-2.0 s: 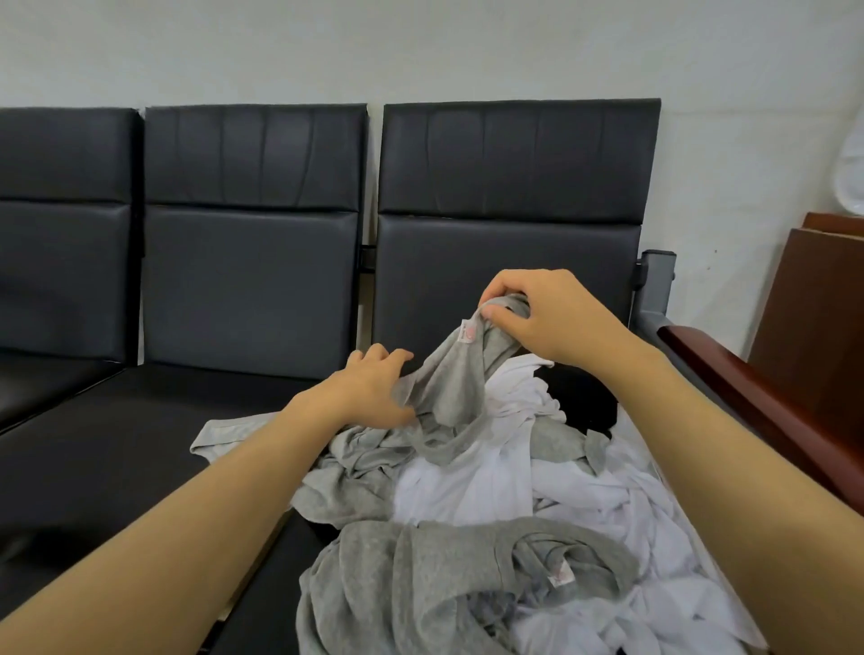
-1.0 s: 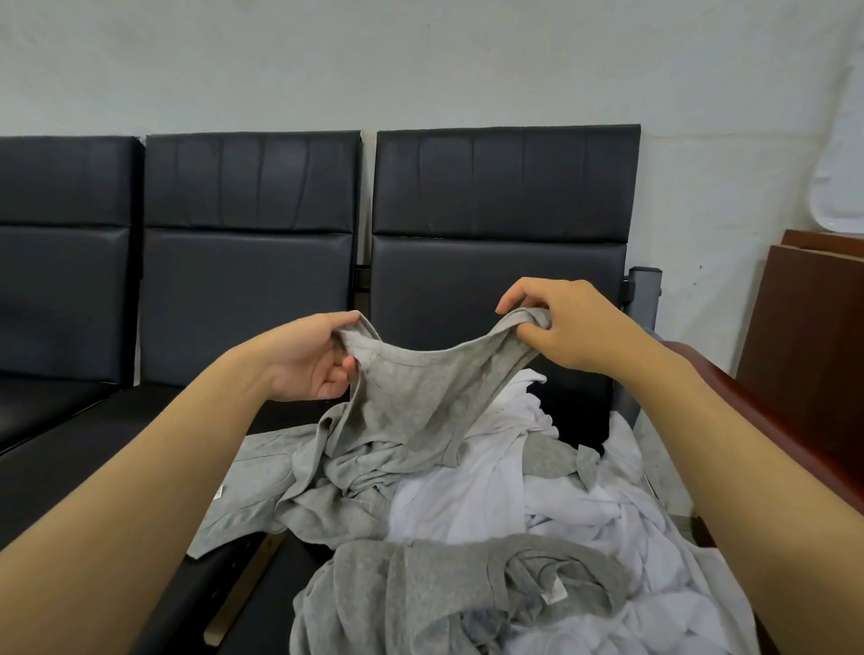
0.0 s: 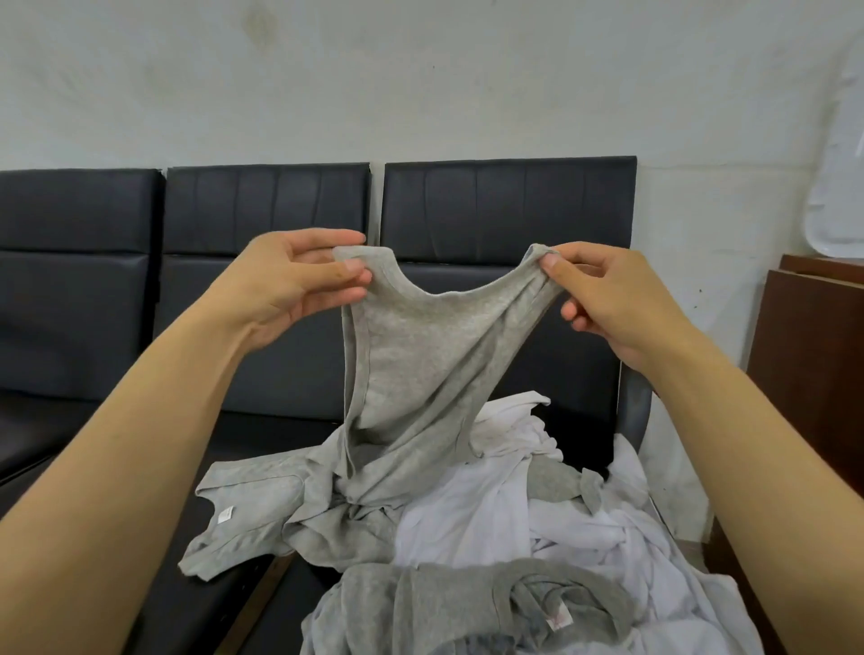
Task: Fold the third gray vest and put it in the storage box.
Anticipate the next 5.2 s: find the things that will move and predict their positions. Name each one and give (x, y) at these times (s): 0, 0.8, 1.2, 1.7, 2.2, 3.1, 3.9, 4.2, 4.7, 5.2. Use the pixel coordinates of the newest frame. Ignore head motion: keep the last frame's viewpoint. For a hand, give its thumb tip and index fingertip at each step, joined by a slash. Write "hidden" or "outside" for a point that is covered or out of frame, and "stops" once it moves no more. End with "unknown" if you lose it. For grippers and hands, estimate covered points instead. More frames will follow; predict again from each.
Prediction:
gray vest: (412, 389) (411, 393) (447, 450) (445, 455) (444, 457) (455, 419) (447, 420) (455, 399) (435, 375) (390, 357)
left hand: (360, 265)/(364, 242) (334, 184)/(343, 215) (410, 284)/(417, 304) (463, 261)/(487, 273) (446, 228)/(483, 263) (436, 300)/(436, 327) (454, 335)/(468, 341) (443, 237)/(468, 263) (407, 212)/(419, 210) (354, 177)/(361, 174)
right hand: (547, 257)/(534, 259) (559, 200)/(546, 218) (530, 272)/(526, 283) (487, 265)/(475, 278) (485, 261)/(474, 269) (550, 225)/(530, 227) (580, 219)/(560, 215) (543, 257)/(522, 258) (509, 313)/(496, 330) (436, 378)/(425, 339)

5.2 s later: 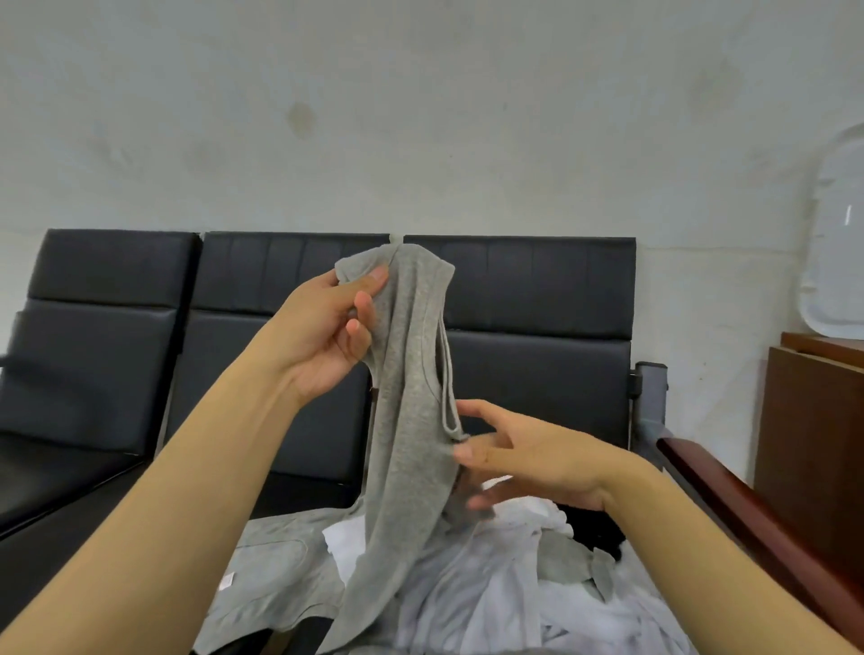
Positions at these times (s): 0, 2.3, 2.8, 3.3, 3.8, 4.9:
gray vest: (409, 432) (481, 353) (511, 437) (523, 440) (518, 441) (450, 383)
left hand: (386, 272)/(392, 270) (321, 168)/(309, 163) (431, 345)/(441, 331) (466, 345)/(482, 357) (450, 345)/(458, 336) (393, 205)/(400, 159)
right hand: (452, 455)/(440, 412) (585, 234)/(569, 246) (574, 279)/(554, 243) (580, 281)/(544, 248) (587, 279)/(551, 249) (619, 221)/(591, 208)

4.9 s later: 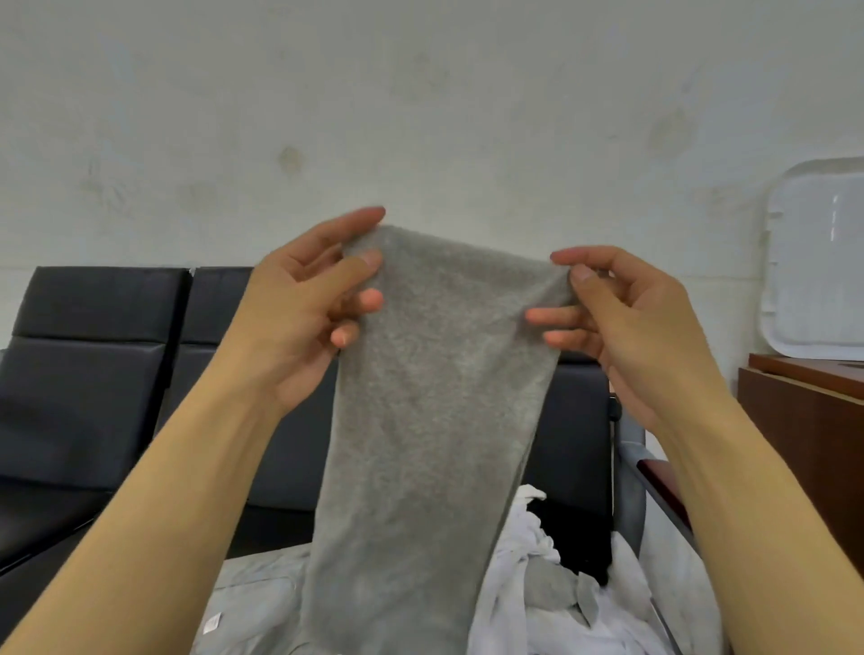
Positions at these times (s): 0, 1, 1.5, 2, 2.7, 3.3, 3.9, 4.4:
gray vest: (429, 419) (448, 406) (438, 452) (470, 466) (479, 632) outside outside outside
left hand: (374, 259)/(380, 219) (364, 268)/(363, 250) (340, 243)/(343, 257) (386, 318)/(393, 327) (402, 633)/outside outside outside outside
right hand: (575, 269)/(550, 258) (557, 289)/(557, 262) (561, 279)/(556, 279) (536, 312)/(527, 315) (572, 567)/(563, 588) outside outside outside

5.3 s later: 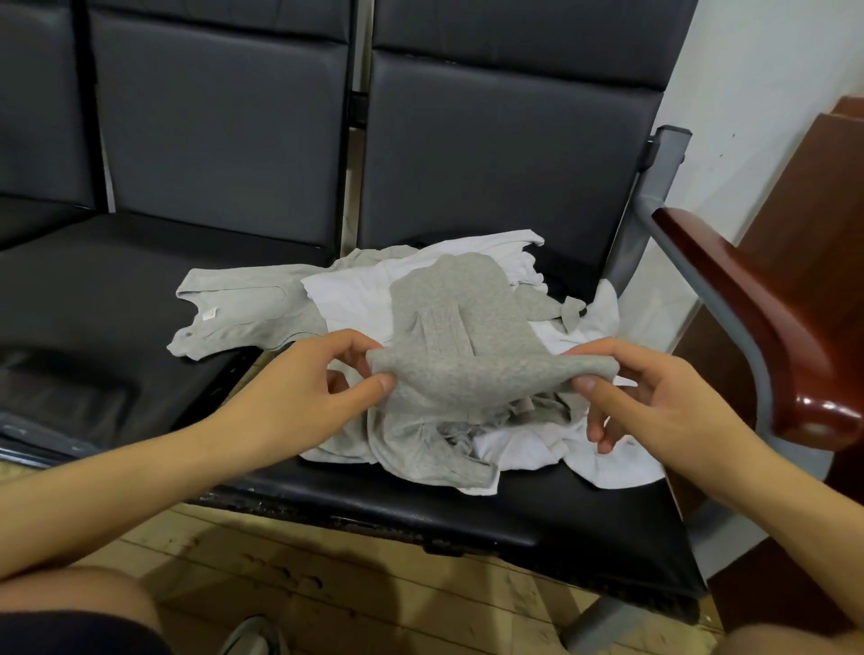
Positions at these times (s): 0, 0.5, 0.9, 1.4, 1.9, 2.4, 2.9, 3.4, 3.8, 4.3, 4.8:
gray vest: (470, 348) (468, 320) (461, 323) (455, 357) (455, 360) (454, 358) (459, 340) (455, 357) (459, 338) (461, 315) (453, 331)
left hand: (394, 377)/(391, 369) (376, 303)/(388, 316) (381, 314)/(376, 321) (364, 366)/(345, 334) (375, 439)/(398, 383) (378, 423)/(393, 378) (383, 369)/(389, 351) (388, 420)/(394, 373) (385, 371)/(385, 345) (392, 302)/(405, 325) (380, 327)/(388, 319)
right hand: (580, 381)/(556, 367) (566, 301)/(554, 310) (552, 308)/(546, 314) (546, 353)/(544, 347) (548, 380)/(533, 380) (548, 423)/(531, 376) (547, 377)/(533, 332) (545, 406)/(528, 356) (551, 354)/(543, 341) (544, 288)/(533, 280) (517, 349)/(513, 317)

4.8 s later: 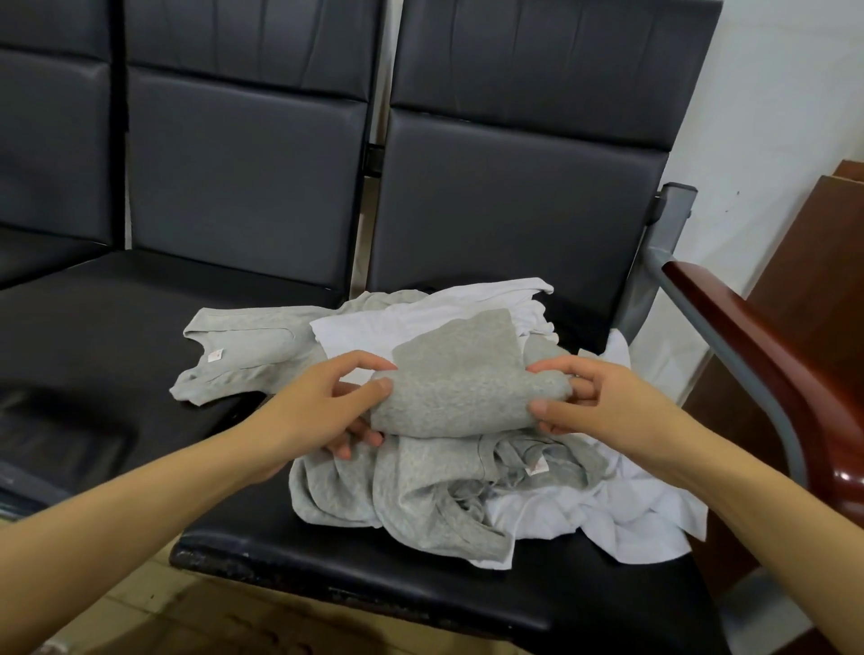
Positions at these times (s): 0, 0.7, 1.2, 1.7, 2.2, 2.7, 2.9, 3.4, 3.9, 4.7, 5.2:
gray vest: (466, 386) (465, 393) (467, 379) (450, 326) (430, 223) (413, 358) (413, 396) (412, 407) (411, 401) (406, 380) (408, 398)
left hand: (391, 381)/(399, 372) (400, 440)/(409, 389) (418, 429)/(420, 378) (387, 289)/(391, 312) (356, 138)/(362, 162) (336, 332)/(340, 351) (326, 379)/(315, 411) (334, 402)/(308, 441) (354, 415)/(361, 380) (344, 349)/(338, 353) (381, 380)/(390, 348)
right hand: (533, 408)/(527, 372) (540, 442)/(527, 382) (544, 384)/(532, 377) (523, 274)/(510, 288) (485, 139)/(484, 148) (466, 316)/(461, 330) (469, 365)/(470, 389) (475, 377)/(477, 376) (463, 409)/(458, 369) (453, 338)/(464, 338) (411, 411)/(414, 368)

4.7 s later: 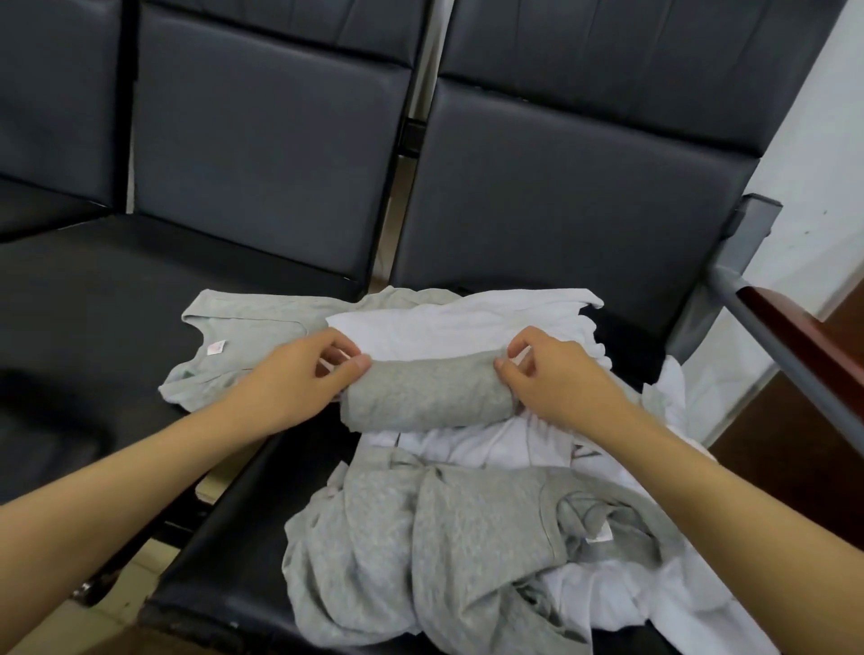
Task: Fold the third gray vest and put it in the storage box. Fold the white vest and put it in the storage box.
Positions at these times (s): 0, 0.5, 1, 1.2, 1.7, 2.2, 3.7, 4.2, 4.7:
gray vest: (429, 393) (431, 414) (429, 399) (418, 385) (211, 427) outside outside outside hidden
left hand: (369, 360)/(360, 362) (413, 404)/(421, 362) (419, 442)/(411, 386) (408, 432)/(400, 376) (76, 521)/(120, 432) outside outside outside/(10, 345) (470, 337)/(480, 280)
right hand: (498, 356)/(508, 357) (442, 442)/(446, 386) (452, 419)/(447, 374) (445, 399)/(439, 353) (223, 487)/(226, 425) outside outside (207, 346)/(162, 293) (540, 324)/(529, 300)

